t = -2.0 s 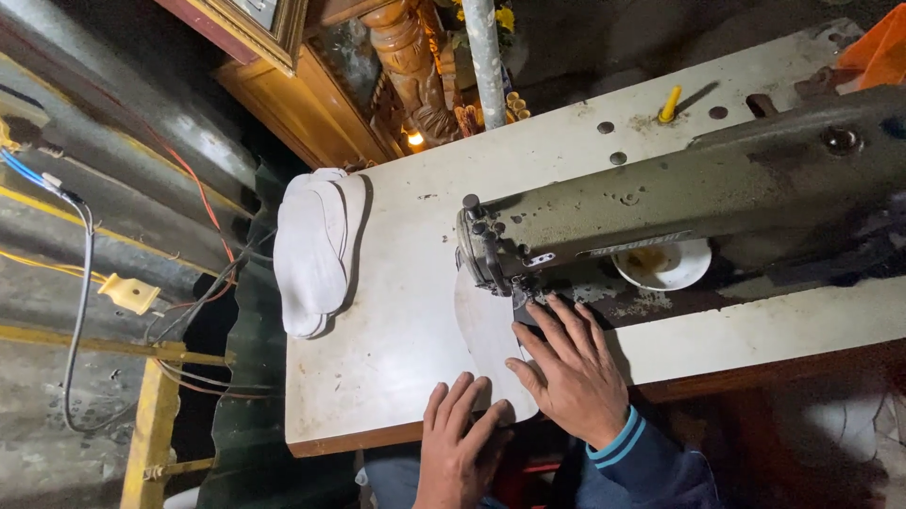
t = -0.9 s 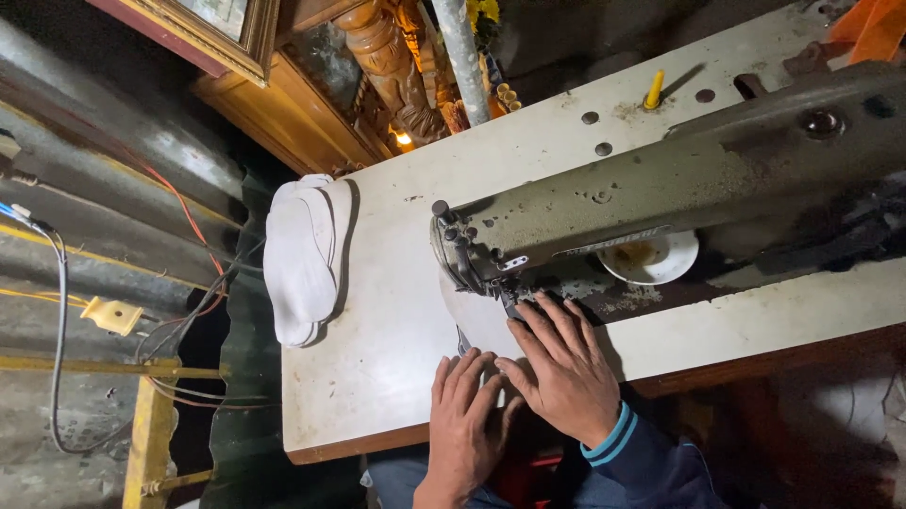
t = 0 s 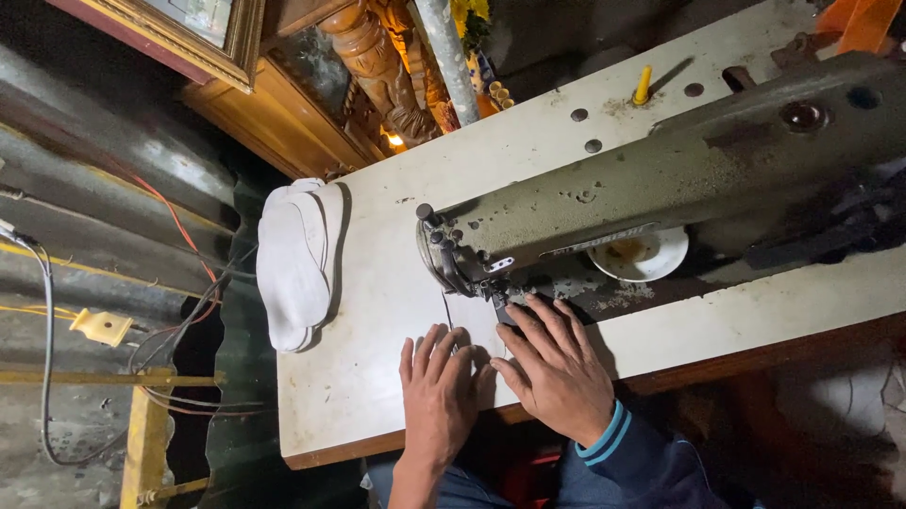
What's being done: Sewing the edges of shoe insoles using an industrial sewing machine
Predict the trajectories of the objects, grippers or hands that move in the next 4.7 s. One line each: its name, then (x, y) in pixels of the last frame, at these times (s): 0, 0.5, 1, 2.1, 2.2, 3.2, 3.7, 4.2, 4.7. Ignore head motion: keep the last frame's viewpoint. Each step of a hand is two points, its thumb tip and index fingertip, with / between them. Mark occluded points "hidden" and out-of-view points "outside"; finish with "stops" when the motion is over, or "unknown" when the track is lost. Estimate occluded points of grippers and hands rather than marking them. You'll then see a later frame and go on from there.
white fabric insole: (471, 308) (470, 299) (466, 282) (459, 255) (458, 256) (425, 322) (465, 356) (479, 359) (475, 360)
left hand: (487, 366)/(475, 354) (480, 353)/(471, 336) (478, 343)/(470, 320) (473, 322)/(455, 306) (472, 322)/(456, 301) (477, 363)/(463, 322) (504, 394)/(480, 357) (516, 432)/(494, 388) (488, 441)/(469, 400)

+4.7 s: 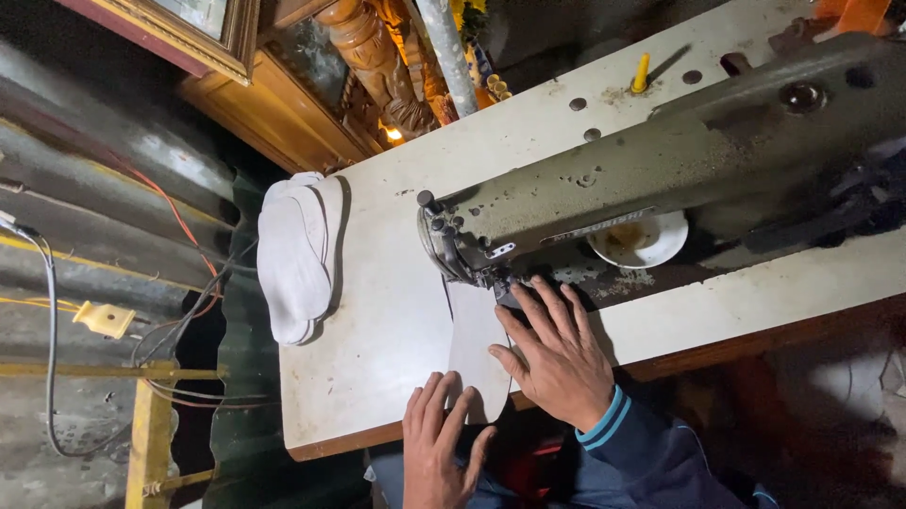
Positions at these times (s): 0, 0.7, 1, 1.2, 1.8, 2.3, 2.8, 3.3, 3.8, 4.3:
white fabric insole: (478, 349) (475, 342) (477, 334) (476, 327) (475, 320) (472, 314) (470, 300) (468, 291) (468, 280) (505, 290)
left hand: (492, 430)/(473, 389) (484, 413)/(468, 377) (496, 403)/(475, 353) (497, 399)/(475, 347) (497, 395)/(471, 345) (497, 393)/(471, 345) (498, 393)/(471, 343) (498, 391)/(471, 342) (484, 351)/(472, 314) (502, 337)/(503, 320)
right hand: (492, 352)/(497, 308) (491, 350)/(498, 308) (493, 352)/(500, 308) (493, 352)/(500, 307) (492, 353)/(501, 308) (494, 351)/(501, 307) (496, 351)/(501, 307) (496, 350)/(498, 309) (536, 408)/(530, 377) (743, 380)/(753, 376)

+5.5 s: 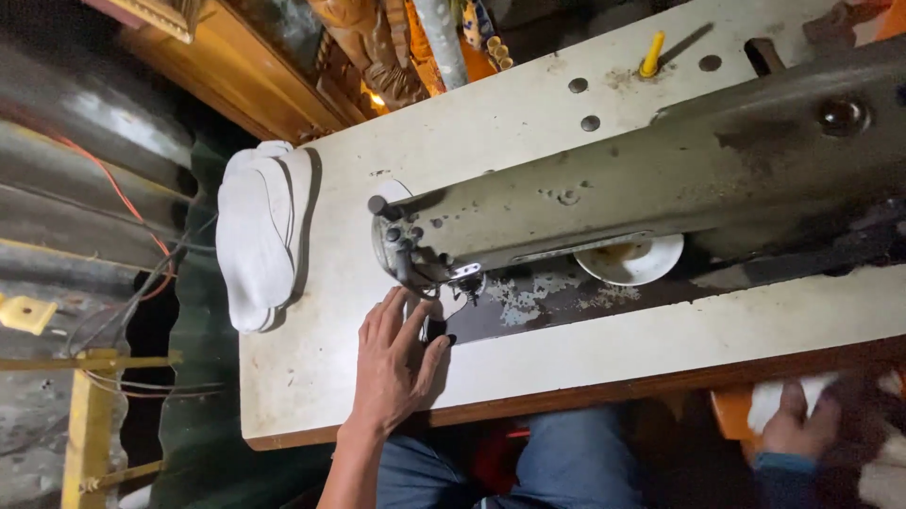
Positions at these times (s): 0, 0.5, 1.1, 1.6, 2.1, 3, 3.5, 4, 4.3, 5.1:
white fabric insole: (418, 250) (381, 258) (365, 248) (365, 248) (365, 248) (365, 248) (365, 248) (365, 248) (348, 205) (357, 212)
white fabric insole: (787, 402) (584, 478) (455, 404) (456, 396) (451, 383) (453, 344) (467, 343) (447, 343) (432, 339) (427, 327)
left hand: (444, 341)/(432, 304) (429, 349)/(417, 308) (406, 363)/(426, 338) (414, 354)/(426, 326) (417, 355)/(425, 324) (414, 347)/(424, 314) (453, 345)/(440, 311) (425, 351)/(416, 318) (390, 283)/(391, 252) (356, 280)/(355, 262)
right hand: (797, 395)/(812, 393) (578, 501)/(590, 481) (465, 420)/(455, 409) (463, 410)/(446, 405) (456, 406)/(439, 406) (764, 379)/(792, 371) (682, 448)/(680, 435) (482, 405)/(460, 369) (459, 400)/(452, 356) (452, 411)/(451, 360)

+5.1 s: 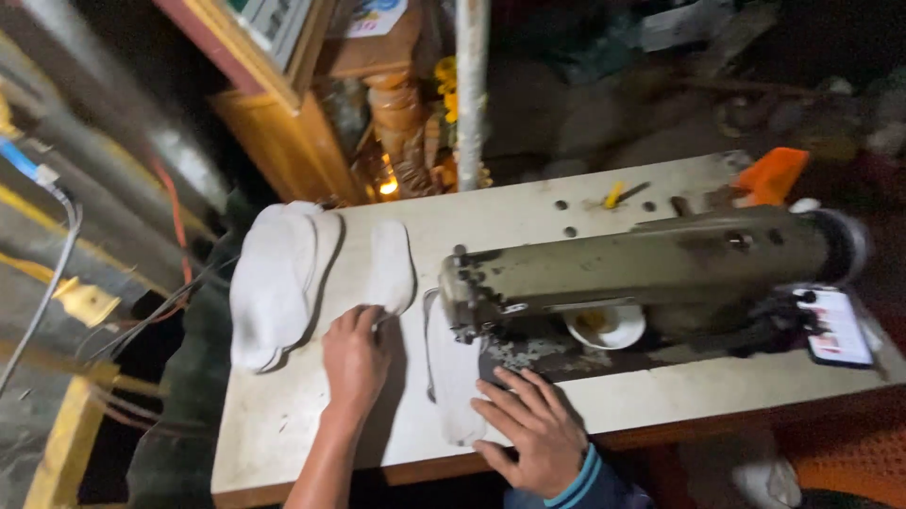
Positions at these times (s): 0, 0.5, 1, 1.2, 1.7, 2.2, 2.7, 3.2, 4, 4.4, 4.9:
white fabric insole: (391, 269) (276, 254) (269, 264) stops
white fabric insole: (454, 368) (454, 365) (450, 357) (450, 357) (450, 352) (450, 342) (448, 330) (450, 323) (449, 304) (436, 304) (412, 332)
left hand: (380, 327)/(382, 311) (237, 301)/(238, 288) (442, 404)/(433, 370) (464, 425)/(451, 379) (461, 419)/(443, 374) (452, 408)/(440, 368) (447, 405)/(444, 367) (439, 385)/(444, 354) (432, 349)/(445, 319) (442, 348)/(438, 319) (437, 379)/(432, 347)
right hand: (474, 444)/(471, 400) (472, 451)/(470, 400) (472, 443)/(470, 392) (473, 443)/(474, 396) (478, 444)/(477, 402) (472, 419)/(472, 392) (470, 423)/(469, 387) (467, 426)/(470, 373) (462, 423)/(472, 361) stops

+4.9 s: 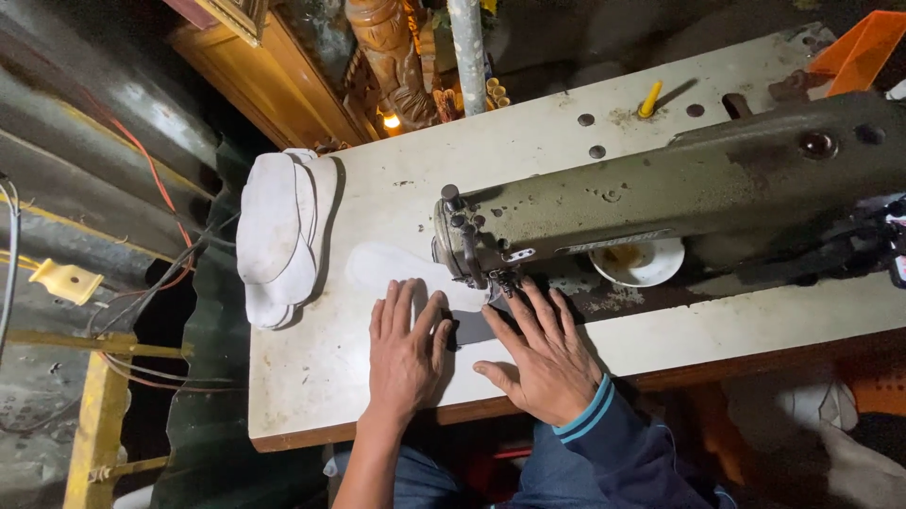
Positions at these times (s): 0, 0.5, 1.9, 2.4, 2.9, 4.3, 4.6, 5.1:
white fabric insole: (416, 279) (412, 322) (461, 343) (461, 327) (461, 323) (459, 298) (461, 293) (461, 289)
left hand: (447, 325)/(439, 292) (453, 355)/(438, 326) (615, 497)/(671, 487) unknown
right hand: (476, 370)/(484, 307) (475, 372)/(482, 309) (481, 358)/(488, 306) (477, 360)/(491, 305) (478, 361)/(493, 305) (487, 343)/(487, 312) stops

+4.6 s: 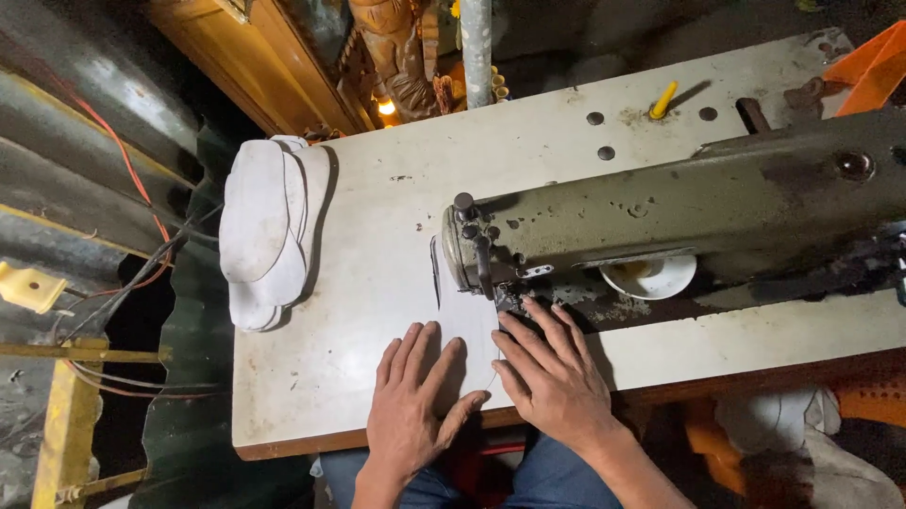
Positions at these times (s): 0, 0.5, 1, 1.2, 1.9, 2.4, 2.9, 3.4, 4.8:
white fabric insole: (466, 308) (466, 304) (463, 296) (463, 294) (458, 279) (454, 264) (446, 256) (447, 246) (413, 227)
left hand: (482, 397)/(458, 340) (475, 384)/(454, 339) (460, 373)/(454, 334) (462, 368)/(453, 323) (463, 350)/(451, 308) (453, 338)/(444, 298) (449, 327)/(443, 287) (448, 319)/(441, 278) (421, 280)/(397, 260)
right hand: (495, 363)/(493, 334) (495, 363)/(496, 331) (492, 365)/(494, 332) (490, 367)/(492, 331) (482, 386)/(484, 342) (484, 388)/(478, 341) (486, 389)/(485, 347) (526, 477)/(529, 431) (697, 343)/(702, 321)

